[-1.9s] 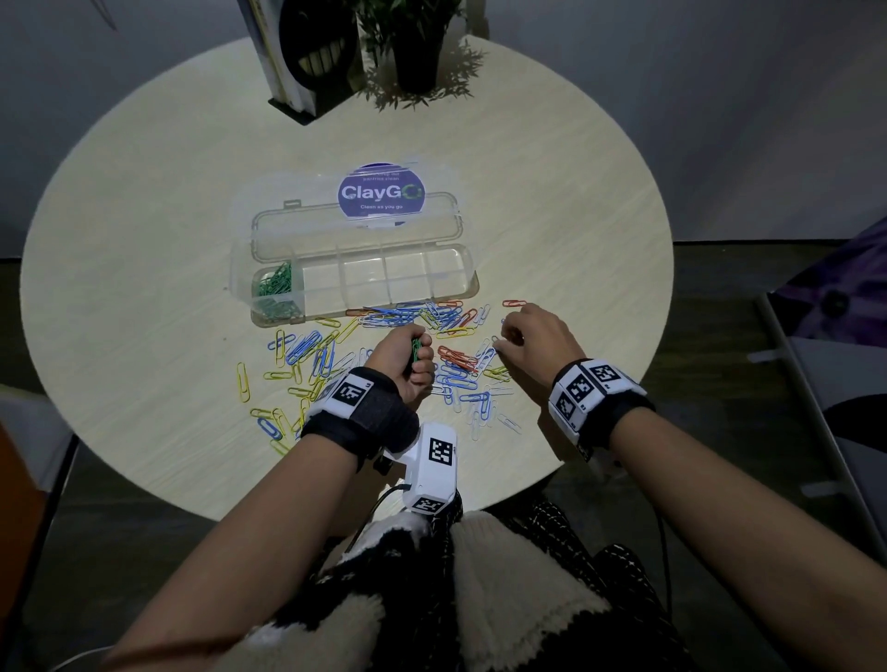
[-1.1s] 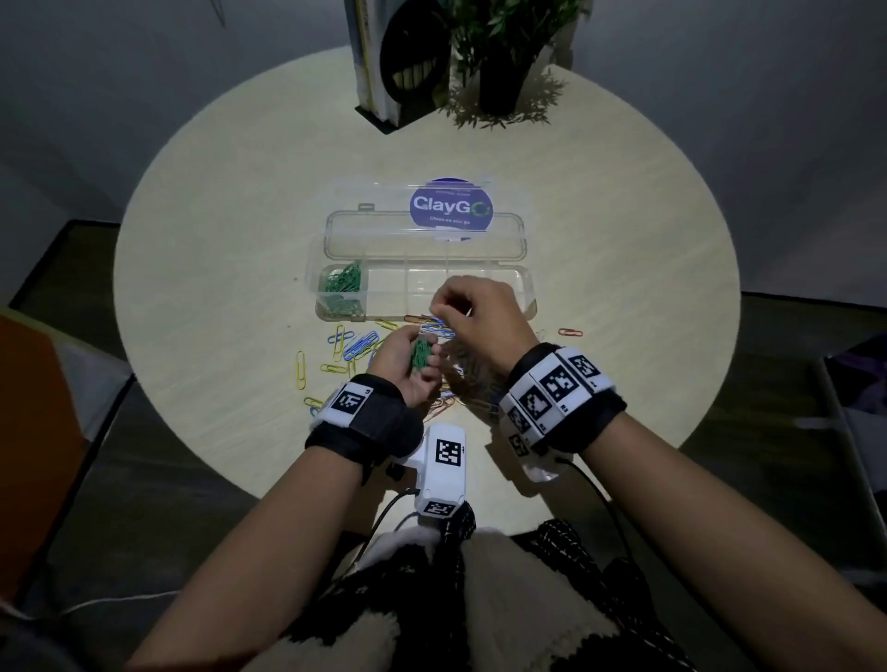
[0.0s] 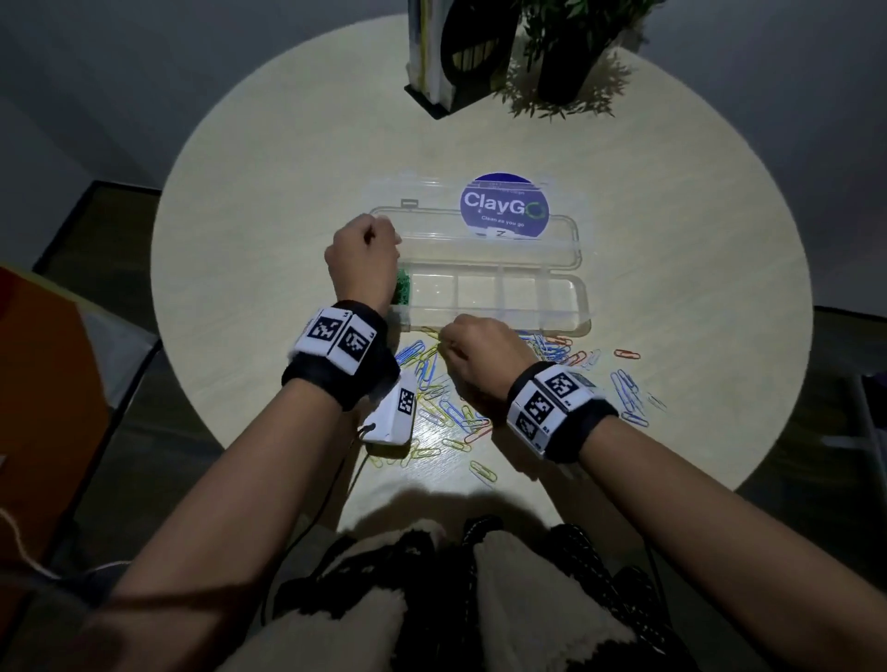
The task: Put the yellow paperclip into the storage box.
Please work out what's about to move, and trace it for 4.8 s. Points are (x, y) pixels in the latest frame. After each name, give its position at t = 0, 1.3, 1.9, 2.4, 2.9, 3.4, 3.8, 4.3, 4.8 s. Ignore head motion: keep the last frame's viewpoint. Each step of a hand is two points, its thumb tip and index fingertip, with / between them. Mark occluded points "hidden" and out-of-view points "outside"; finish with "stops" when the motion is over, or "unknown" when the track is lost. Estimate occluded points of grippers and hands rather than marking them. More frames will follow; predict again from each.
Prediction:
bunch of yellow paperclips: hidden hidden (353, 395) (327, 380) (296, 384) (290, 395) (281, 407) (321, 402) (295, 397)
left hand: (378, 223)/(402, 246) (367, 358)/(376, 343) (354, 354)/(359, 374) (345, 359)/(337, 366) (313, 358)/(300, 374) (307, 370)/(298, 385) (297, 378)/(288, 392) (309, 368)/(333, 375) (298, 358)/(291, 385)
right hand: (449, 344)/(445, 342) (430, 364)/(416, 341) (382, 352)/(377, 346) (416, 401)/(415, 412) (390, 408)/(390, 411) (393, 410)/(398, 404) (345, 415)/(340, 407) (321, 381)/(329, 373) (383, 399)/(382, 394)

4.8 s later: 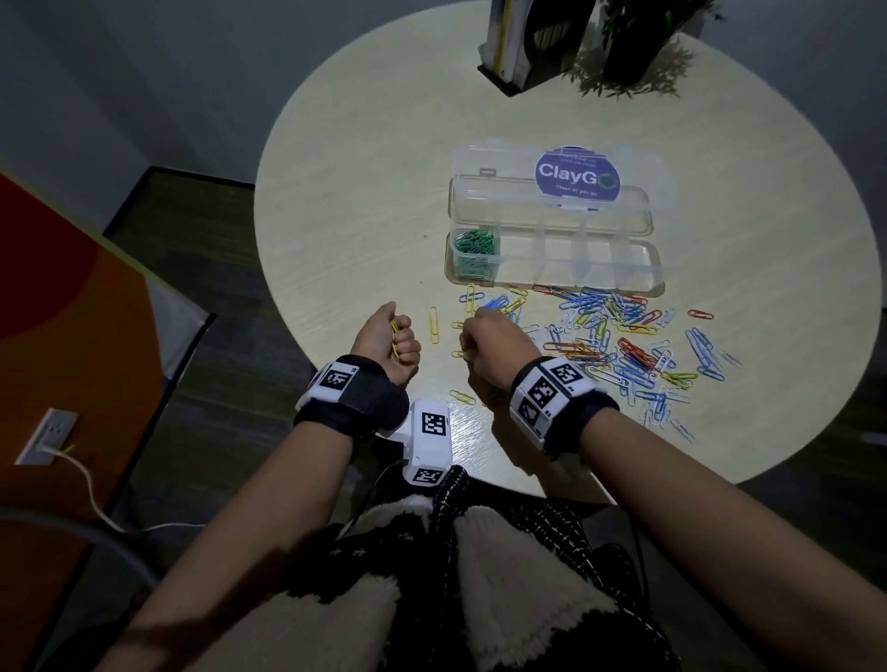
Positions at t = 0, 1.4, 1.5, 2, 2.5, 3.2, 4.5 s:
bunch of yellow paperclips: (395, 338) (409, 338) (406, 334) (394, 326) (402, 328) (418, 331) (429, 326)
left hand: (395, 305)/(396, 324) (412, 319)/(414, 330) (410, 316)/(412, 327) (398, 306)/(400, 315) (398, 300)/(405, 309) (424, 303)/(423, 313) (440, 300)/(439, 307)
right hand: (473, 346)/(469, 343) (468, 380)/(474, 375) (464, 403)/(468, 392) (490, 292)/(481, 292) (477, 296)/(480, 300) (467, 331)/(465, 324) (522, 296)/(526, 297)

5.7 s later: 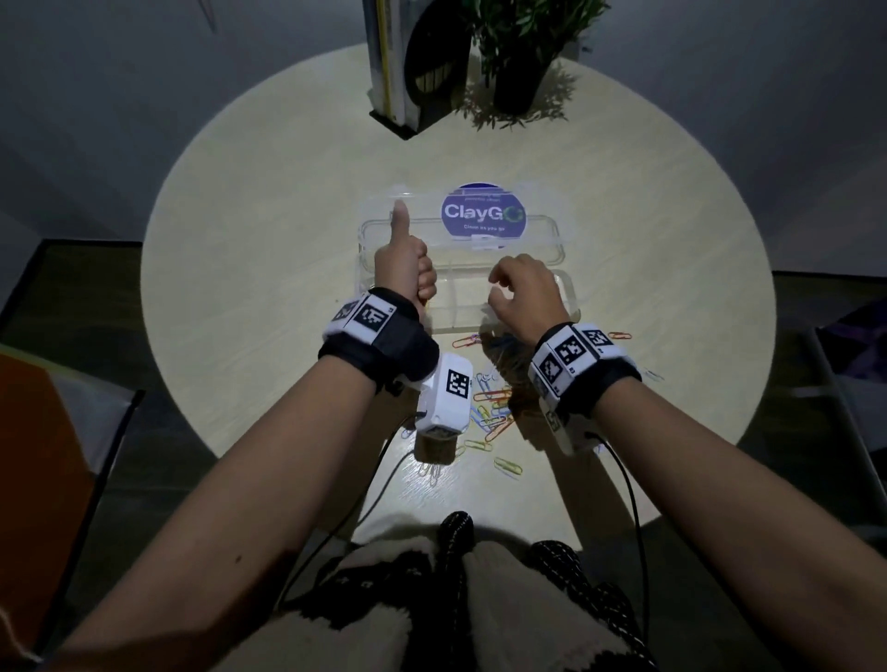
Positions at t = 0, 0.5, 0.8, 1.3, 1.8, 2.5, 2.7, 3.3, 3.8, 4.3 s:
left hand: (399, 201)/(409, 255) (443, 227)/(452, 254) (436, 222)/(450, 252) (398, 354)/(398, 366) (399, 383)/(399, 382) (408, 366)/(427, 356) (409, 371)/(424, 363) (389, 350)/(384, 370) (378, 362)/(375, 378) (382, 371)/(379, 388)
right hand: (494, 291)/(493, 283) (502, 296)/(502, 303) (499, 292)/(494, 295) (428, 378)/(431, 373) (449, 377)/(458, 375) (474, 351)/(468, 361) (464, 350)/(464, 362) (442, 362)/(437, 355) (460, 374)/(451, 370) (457, 408)/(461, 404)

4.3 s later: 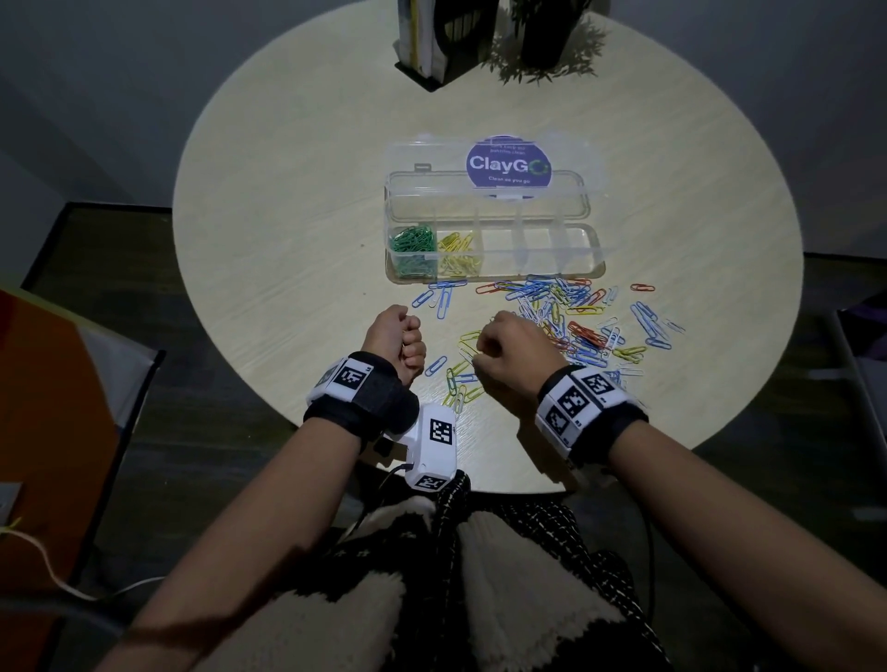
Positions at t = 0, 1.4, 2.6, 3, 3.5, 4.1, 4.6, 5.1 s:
bunch of yellow paperclips: hidden (424, 326) (412, 348) (405, 349) (414, 353) (425, 352) (420, 356) (408, 363)
left hand: (406, 312)/(405, 326) (422, 307)/(442, 309) (417, 325)/(418, 336) (411, 327)/(413, 337) (411, 327)/(425, 336) (430, 330)/(430, 342) (426, 337)/(427, 349) (411, 340)/(415, 351)
right hand: (479, 349)/(482, 348) (432, 320)/(430, 318) (491, 354)/(480, 352) (491, 352)/(489, 351) (478, 369)/(479, 367) (511, 326)/(501, 322) (508, 378)/(508, 378) (499, 392)/(482, 402)

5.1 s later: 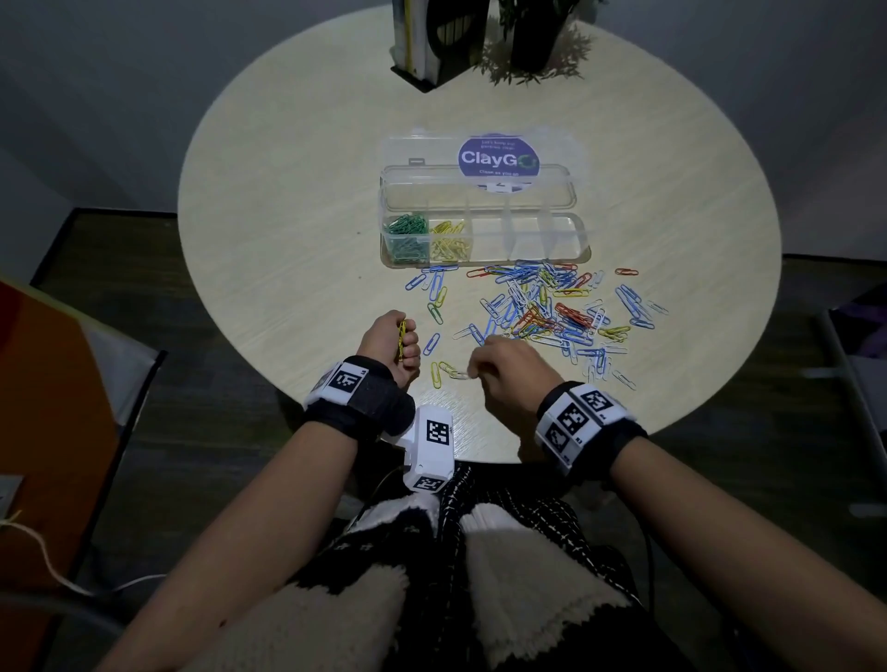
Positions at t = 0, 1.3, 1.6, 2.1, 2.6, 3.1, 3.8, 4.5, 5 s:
bunch of yellow paperclips: (401, 339) (387, 336) (393, 332) (422, 280) hidden hidden hidden hidden hidden
left hand: (404, 319)/(408, 327) (391, 316)/(393, 323) (395, 311)/(399, 318) (429, 254)/(436, 259) (445, 157)/(453, 185) (466, 177)/(468, 202) (501, 336)/(498, 328) (473, 316)/(470, 317) (483, 300)/(492, 302)
right hand: (488, 367)/(472, 378) (436, 361)/(441, 354) (462, 330)/(458, 334) (442, 246)/(439, 242) (515, 223)/(516, 235) (519, 262)/(516, 259) (535, 349)/(528, 349) (521, 324)/(521, 323) (549, 307)/(545, 320)

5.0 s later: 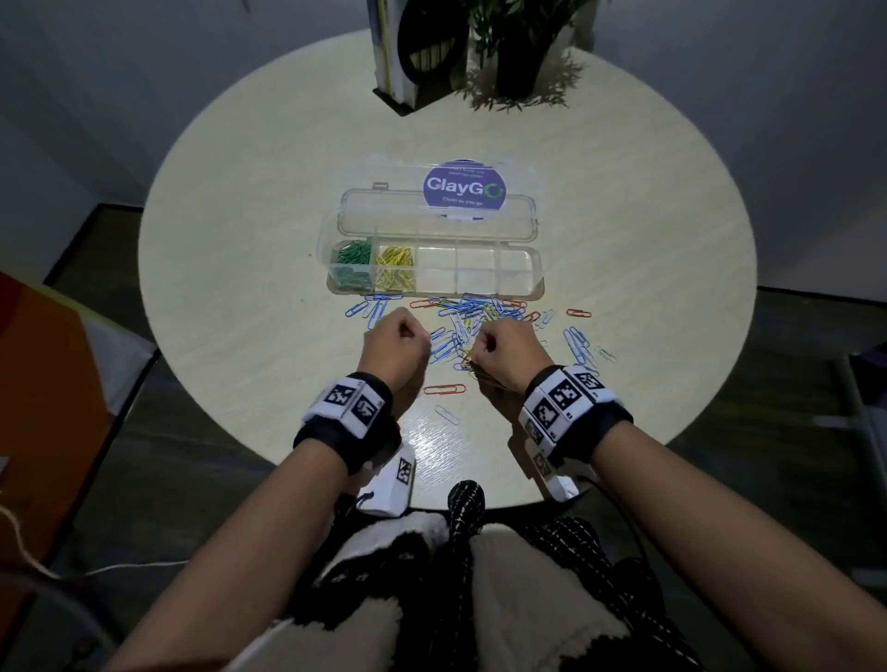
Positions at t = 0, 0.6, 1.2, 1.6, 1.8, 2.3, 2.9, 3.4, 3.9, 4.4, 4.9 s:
bunch of yellow paperclips: hidden (380, 346) (317, 333) (377, 336) (399, 337) (401, 332) (393, 338) (426, 334) (411, 346) stops
left hand: (417, 333)/(424, 337) (391, 321)/(401, 316) (324, 326)/(321, 326) (375, 310)/(393, 309) (405, 316)/(406, 325) (408, 319)/(404, 328) (401, 324)/(396, 332) (434, 314)/(455, 315) (415, 323)/(418, 334) (415, 329)/(418, 338) (417, 330)/(420, 339)
right hand: (484, 345)/(481, 358) (387, 309)/(379, 310) (392, 324)/(390, 323) (384, 311)/(382, 311) (454, 294)/(450, 297) (520, 327)/(508, 327) (499, 317)/(498, 312) (434, 314)/(427, 302) (500, 313)/(502, 311) (488, 348)/(470, 351) (484, 332)/(490, 336)

